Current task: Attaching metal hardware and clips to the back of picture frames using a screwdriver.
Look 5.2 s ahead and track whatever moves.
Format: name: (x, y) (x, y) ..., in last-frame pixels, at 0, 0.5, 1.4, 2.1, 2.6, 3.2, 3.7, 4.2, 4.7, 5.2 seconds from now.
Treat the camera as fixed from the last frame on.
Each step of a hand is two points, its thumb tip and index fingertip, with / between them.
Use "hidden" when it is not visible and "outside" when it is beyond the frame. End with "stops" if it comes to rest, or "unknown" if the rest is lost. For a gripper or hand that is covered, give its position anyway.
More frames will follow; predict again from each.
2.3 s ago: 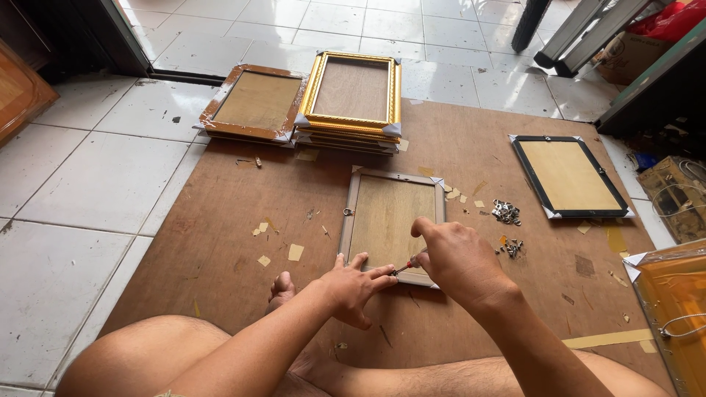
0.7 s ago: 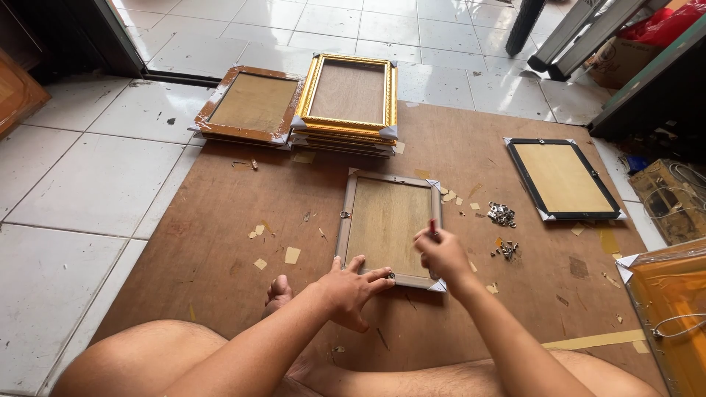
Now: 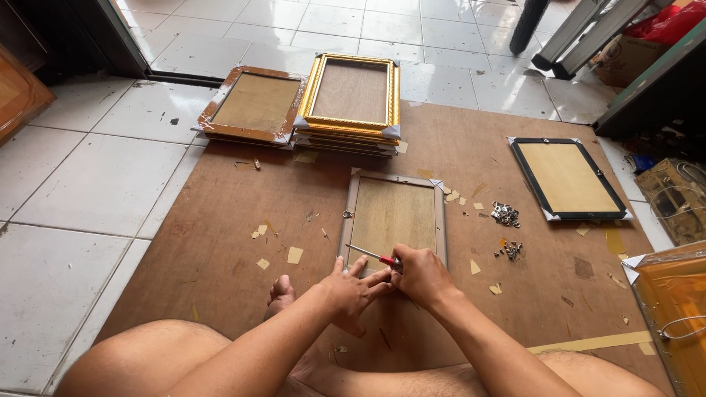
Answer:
red-collared screwdriver: (386, 260) (391, 255) (397, 253) (395, 253) (409, 237) (409, 236) (492, 198) (530, 222) (513, 225) (434, 217)
small metal ring hanger: hidden hidden (390, 282) (390, 281) (385, 265) (379, 262) (372, 262) (378, 263) (377, 259) (380, 254)
left hand: (356, 337)/(389, 289) (355, 335)/(390, 290) (358, 333)/(385, 291) (365, 317)/(384, 290) (387, 273)/(389, 260) (380, 265)/(383, 258) (375, 267)/(378, 262) (375, 269)/(376, 268) (376, 268)/(373, 267) (372, 259)/(383, 247)
right hand: (394, 276)/(397, 267) (395, 277)/(403, 269) (398, 279)/(403, 270) (395, 274)/(401, 268) (385, 267)/(396, 256) (387, 263)/(399, 254) (471, 226)/(476, 218) (526, 245)/(522, 240) (514, 245)/(510, 243) (420, 229)/(419, 229)

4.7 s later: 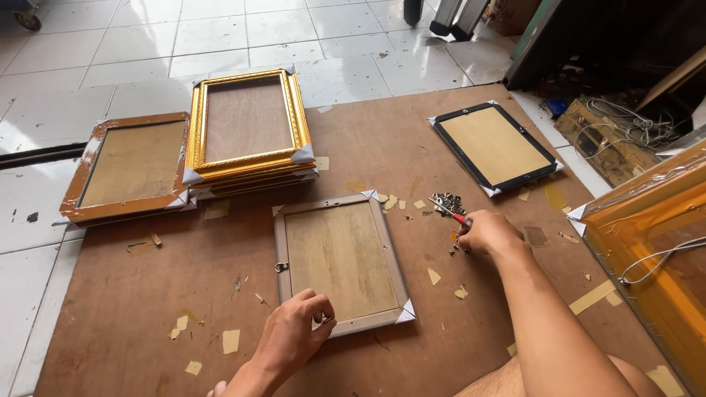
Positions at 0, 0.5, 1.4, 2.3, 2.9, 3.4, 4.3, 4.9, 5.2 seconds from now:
red-collared screwdriver: (459, 218) (372, 250) (368, 274) (477, 200) (461, 198) (412, 280) (398, 258) (411, 240) (409, 241)
light grey picture frame: (340, 262) (340, 262) (340, 262) (340, 262) (340, 262) (339, 268) (320, 272) (338, 270) (345, 282)
small metal ring hanger: (324, 320) (323, 315) (348, 299) hidden hidden hidden hidden hidden hidden
left hand: (330, 323)/(325, 324) (320, 318)/(328, 302) (319, 336)/(316, 310) (319, 310)/(315, 291) (315, 317)/(300, 278) (309, 311)/(286, 281) (266, 283)/(240, 261) (298, 322)/(274, 291) (316, 353)/(288, 312)
right hand: (465, 242)/(461, 238) (360, 270)/(361, 267) (353, 300)/(346, 291) (451, 201)/(453, 197) (439, 199)/(442, 206) (408, 293)/(427, 326) (391, 276)/(394, 282) (407, 258)/(408, 264) (411, 275)/(412, 244)

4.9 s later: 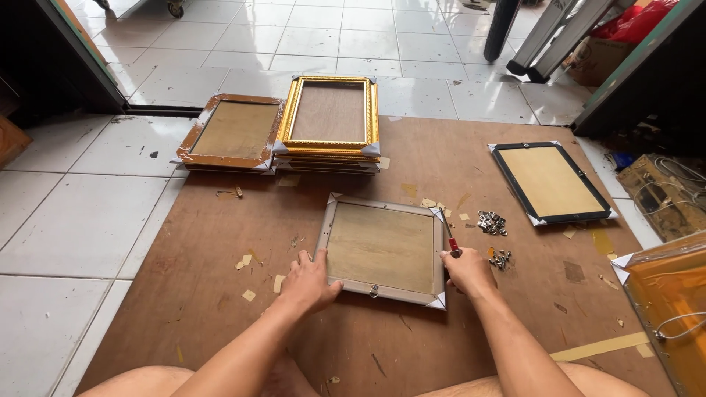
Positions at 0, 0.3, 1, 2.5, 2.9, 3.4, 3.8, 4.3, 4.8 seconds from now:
red-collared screwdriver: (452, 243) (452, 238) (409, 273) (397, 278) stops
left hand: (338, 286)/(323, 256) (349, 312)/(332, 274) (379, 339)/(387, 294) (370, 339)/(389, 298) (366, 346)/(389, 299) stops
right hand: (445, 257)/(444, 264) (447, 267)/(454, 243) (411, 263)/(419, 240) (387, 260)/(395, 244) (392, 267)/(392, 258) (392, 262)/(419, 264) (394, 260)/(416, 270) (405, 274)/(401, 273) (392, 254)/(421, 262)

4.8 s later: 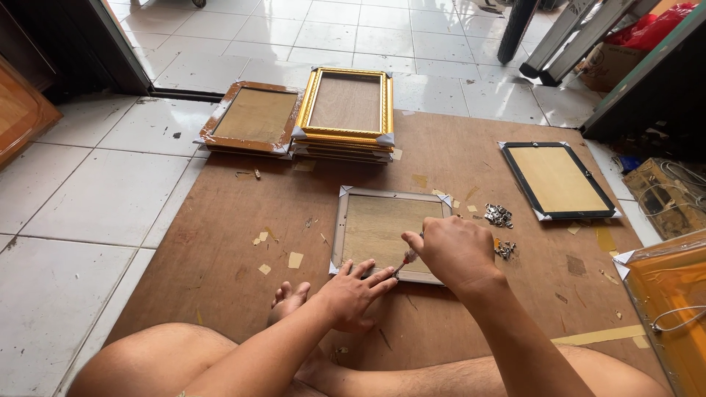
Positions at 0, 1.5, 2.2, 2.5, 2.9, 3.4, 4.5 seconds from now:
red-collared screwdriver: (409, 257) (368, 221) (413, 229) (418, 247) (411, 253) stops
right hand: (404, 233)/(431, 243) (362, 223)/(380, 215) (412, 206)/(419, 201) (418, 238)/(435, 233) (406, 249)/(421, 242) (407, 249)/(418, 235) (413, 244)/(415, 236)

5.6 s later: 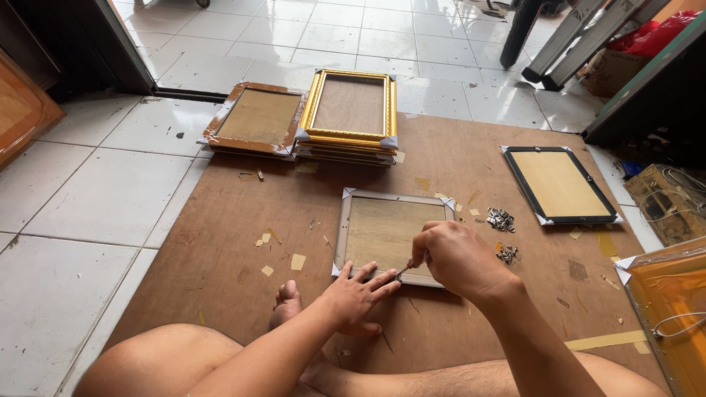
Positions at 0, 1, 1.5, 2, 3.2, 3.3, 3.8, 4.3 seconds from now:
right hand: (431, 251)/(415, 269) (418, 262)/(397, 228) (417, 257)/(413, 244) (413, 232)/(442, 250) (433, 254)/(413, 253) (420, 257)/(408, 256) (421, 243)/(429, 249) (426, 248)/(421, 233)

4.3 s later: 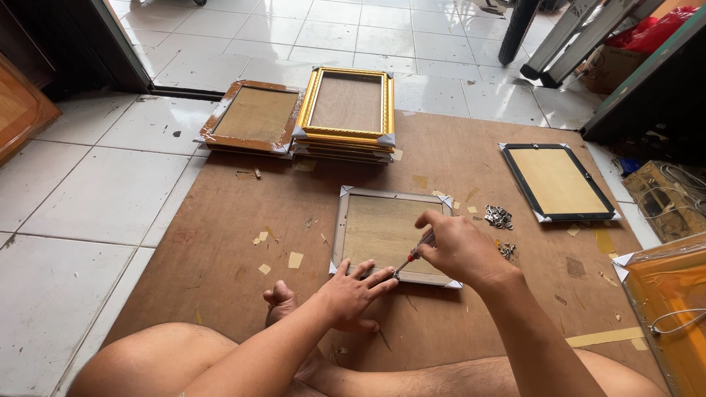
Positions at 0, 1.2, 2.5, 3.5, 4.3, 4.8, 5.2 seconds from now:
right hand: (423, 246)/(419, 231) (422, 240)/(423, 241) (435, 255)/(422, 257) (418, 261)/(416, 264) (412, 259)/(412, 260) (398, 244)/(406, 243) (425, 254)/(422, 256)

